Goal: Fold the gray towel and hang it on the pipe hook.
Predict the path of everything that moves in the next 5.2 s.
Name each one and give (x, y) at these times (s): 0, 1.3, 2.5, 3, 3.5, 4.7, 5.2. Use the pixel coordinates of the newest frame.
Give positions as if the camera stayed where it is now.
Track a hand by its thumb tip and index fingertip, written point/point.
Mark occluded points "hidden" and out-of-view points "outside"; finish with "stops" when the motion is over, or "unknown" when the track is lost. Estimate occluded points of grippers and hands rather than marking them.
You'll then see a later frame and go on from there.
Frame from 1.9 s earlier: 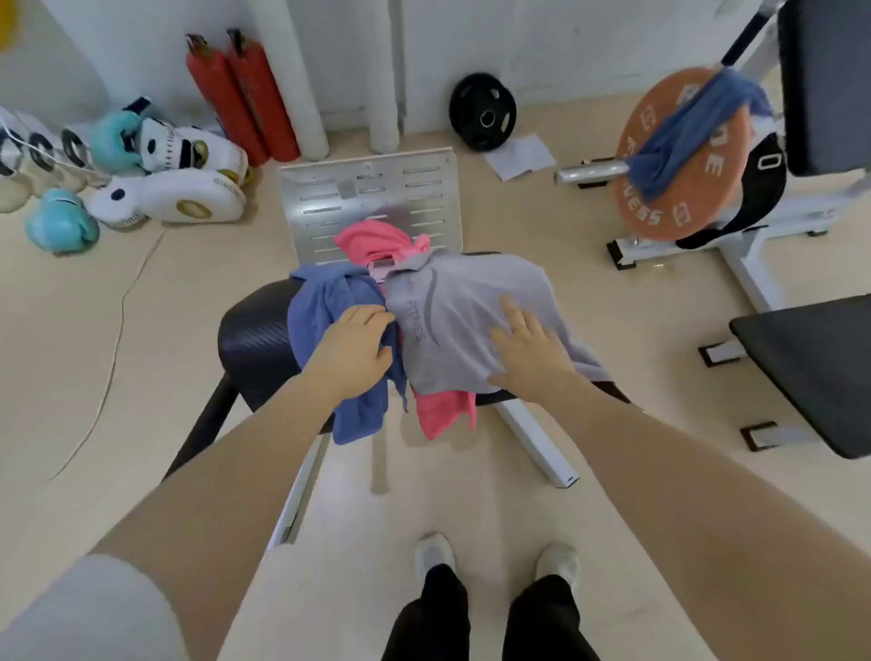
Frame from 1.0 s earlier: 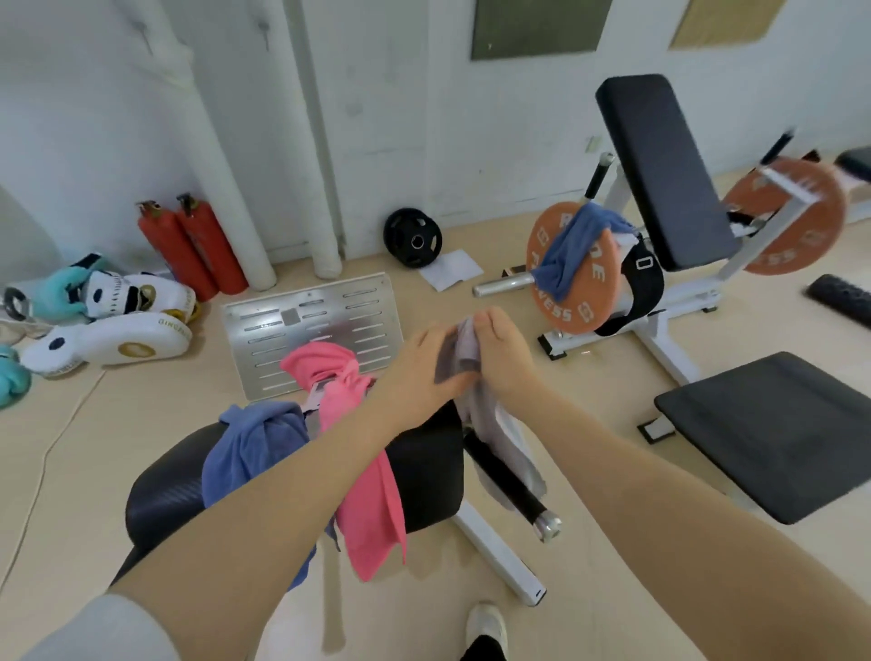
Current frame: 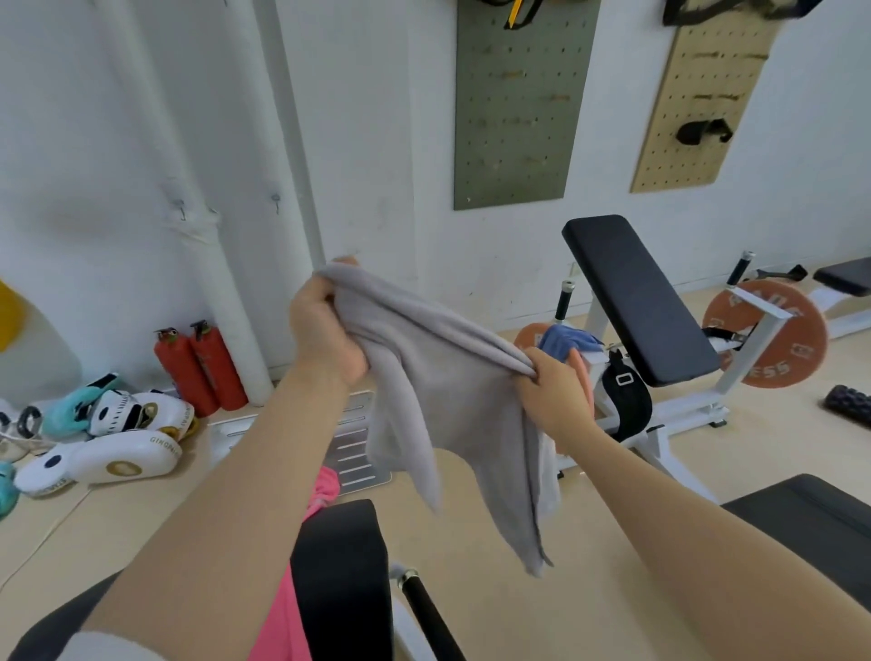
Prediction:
gray towel: (456, 395) (475, 493) (480, 493) (501, 497) (503, 480) (433, 500) (463, 465)
left hand: (354, 269)/(358, 276) (466, 426)/(456, 377) (439, 382)/(416, 402) (476, 386)/(492, 357) (494, 377)/(519, 376) (387, 340)/(382, 361) (376, 385)/(384, 410)
right hand: (522, 367)/(516, 375) (486, 406)/(477, 411) (502, 385)/(501, 389) (485, 376)/(479, 371) (496, 369)/(491, 372) (529, 553)/(542, 566) (580, 394)/(585, 412)

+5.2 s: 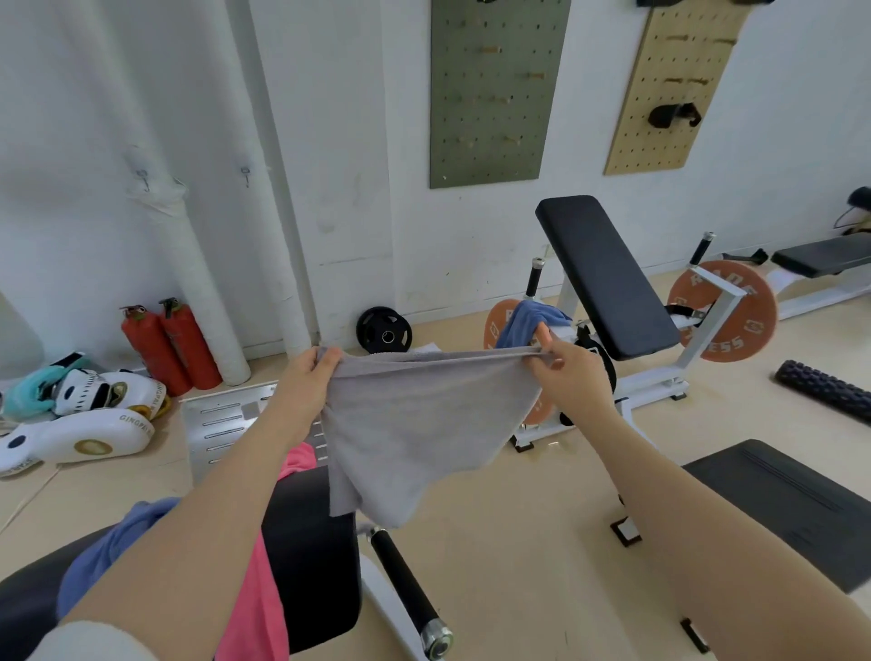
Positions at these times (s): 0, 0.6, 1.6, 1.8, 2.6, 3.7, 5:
gray towel: (422, 420) (424, 418) (277, 445) (223, 448) (136, 498) (209, 543) (157, 574)
left hand: (337, 343)/(344, 366) (326, 309)/(338, 330) (274, 312)/(301, 320) (244, 339)/(242, 331) (118, 364)/(125, 360) (109, 503)/(180, 505) (122, 556)/(152, 537)
right hand: (531, 353)/(535, 369) (533, 324)/(536, 328) (265, 319)/(291, 316) (237, 318)/(268, 345) (207, 368)/(210, 327) (314, 411)/(305, 420) (279, 440)/(208, 484)

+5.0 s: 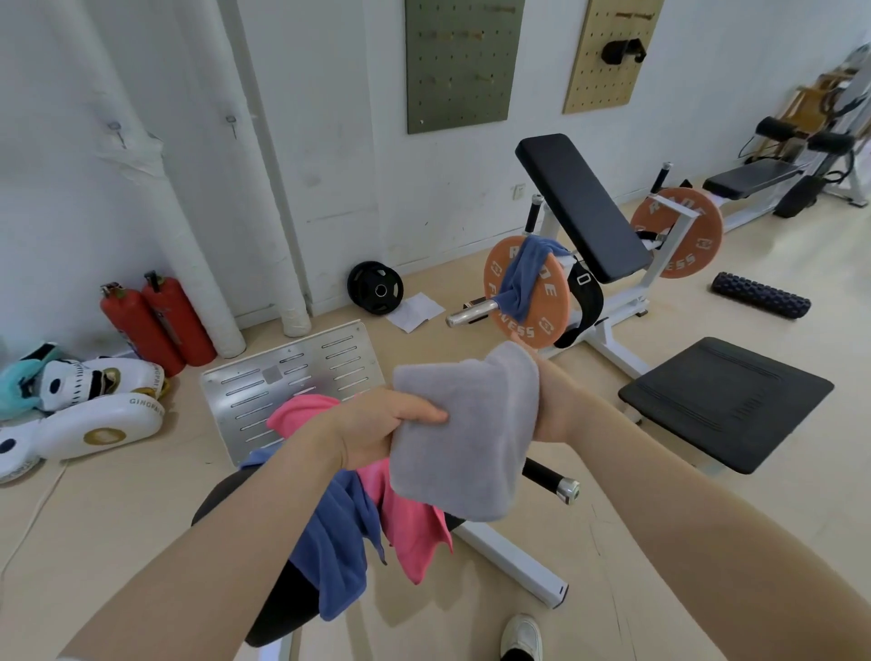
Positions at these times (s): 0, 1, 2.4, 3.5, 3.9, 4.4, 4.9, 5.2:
gray towel: (465, 433) (452, 384) (483, 500) outside outside outside outside (40, 180)
left hand: (451, 419)/(467, 403) (396, 340)/(406, 345) (484, 436)/(453, 387) outside outside outside outside (28, 148)/(27, 145)
right hand: (510, 330)/(473, 368) (496, 330)/(495, 321) (476, 439)/(464, 402) outside outside outside outside (31, 141)/(28, 140)

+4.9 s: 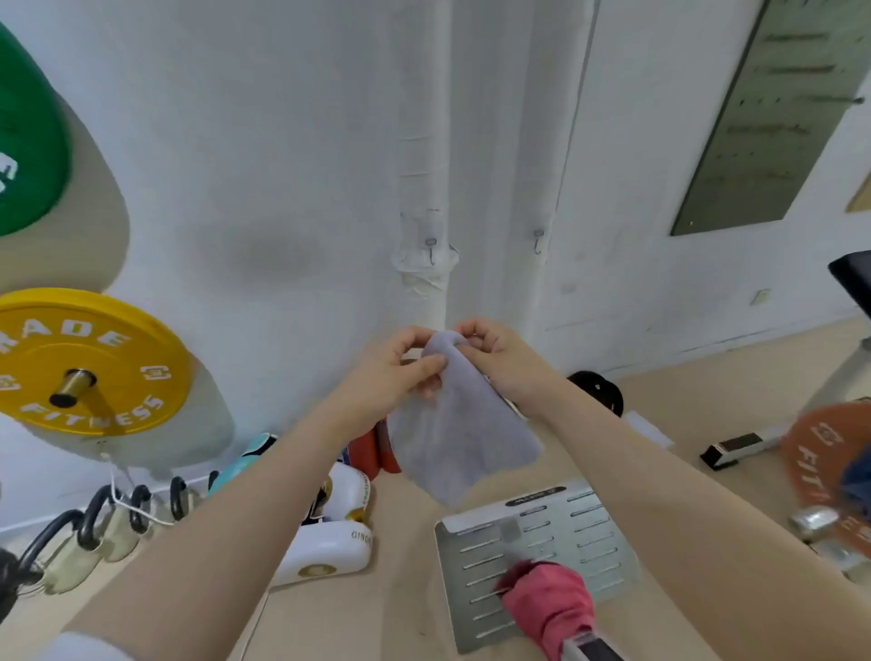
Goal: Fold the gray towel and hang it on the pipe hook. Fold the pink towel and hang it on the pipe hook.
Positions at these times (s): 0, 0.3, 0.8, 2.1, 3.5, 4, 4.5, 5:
gray towel: (459, 423) (438, 339) (431, 277) (430, 286) stops
pink towel: (550, 602) (550, 602) (550, 602) (550, 602) (552, 586) (556, 517) (573, 388) (551, 386)
left hand: (445, 355)/(454, 346) (430, 298)/(433, 296) (422, 253)/(426, 256) (491, 389)/(494, 395) (515, 570)/(523, 575) (547, 479)/(557, 477) (592, 350)/(592, 347) (566, 336)/(572, 332)
right hand: (446, 343)/(445, 344) (437, 291)/(437, 291) (440, 253)/(436, 253) (559, 403)/(560, 410) (563, 608)/(560, 604) (578, 502)/(569, 486) (598, 319)/(591, 319) (558, 298)/(548, 291)

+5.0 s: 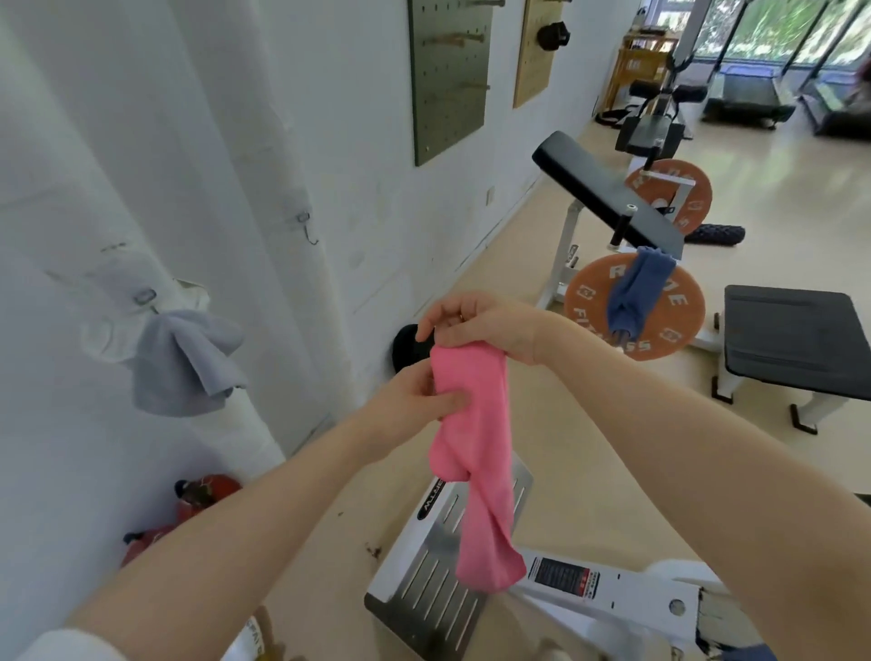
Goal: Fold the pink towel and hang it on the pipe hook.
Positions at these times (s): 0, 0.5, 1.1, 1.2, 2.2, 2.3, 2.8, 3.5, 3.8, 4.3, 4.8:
pink towel: (475, 457) (448, 441) (479, 358) (479, 345) (459, 342) (446, 334) (467, 378) (396, 450) (298, 455) (360, 550) (313, 474)
left hand: (474, 392)/(475, 380) (439, 346)/(445, 349) (457, 295)/(466, 275) (429, 302)/(436, 286) (372, 287)/(390, 289) (368, 293)/(384, 288) (409, 302)/(414, 311) (343, 352)/(338, 373) (262, 396)/(259, 415) (285, 433)/(313, 416) (259, 446)/(265, 456)
right hand: (436, 345)/(418, 342) (432, 313)/(422, 308) (464, 303)/(463, 288) (470, 302)/(460, 284) (505, 301)/(507, 306) (497, 296)/(486, 299) (439, 301)/(458, 307) (369, 348)/(358, 334) (373, 362)/(372, 369) (292, 441)/(277, 445) (354, 399)/(355, 406)

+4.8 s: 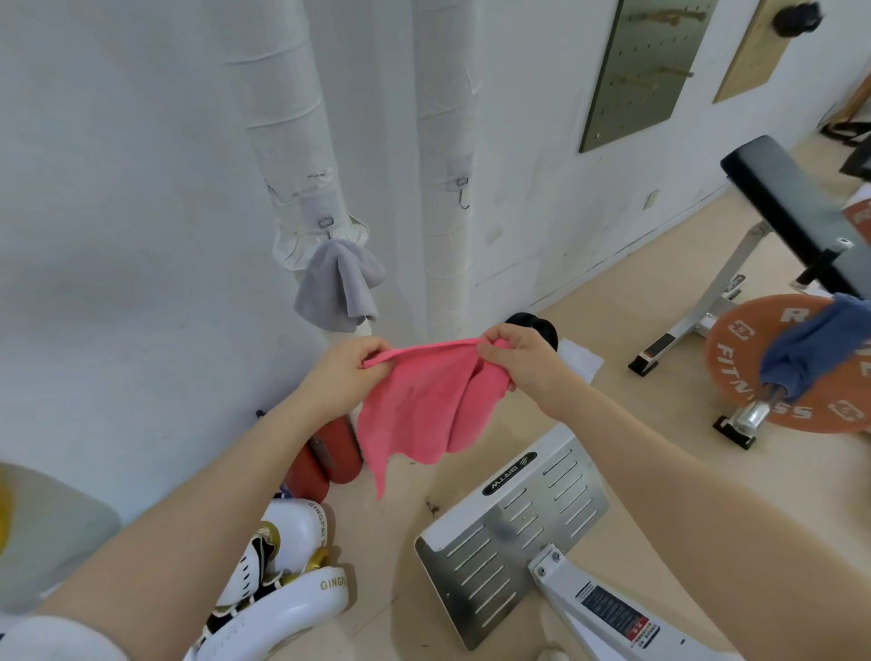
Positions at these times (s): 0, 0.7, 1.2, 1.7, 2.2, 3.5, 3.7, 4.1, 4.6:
pink towel: (429, 398) (535, 401) (602, 412) (611, 391) (631, 402) (699, 441) (675, 422) (633, 428) (621, 405)
left hand: (392, 360)/(393, 371) (509, 324)/(529, 318) (567, 336)/(586, 333) (582, 329)/(608, 329) (606, 328)/(615, 334) (644, 340)/(666, 355) (619, 320)/(641, 335) (675, 420)/(632, 389) (564, 353)/(565, 377)
right hand: (479, 347)/(479, 353) (549, 345)/(541, 343) (572, 352)/(569, 348) (585, 332)/(604, 328) (613, 323)/(618, 320) (684, 382)/(682, 384) (686, 432)/(676, 433) (669, 349)/(663, 352) (680, 355)/(714, 366)

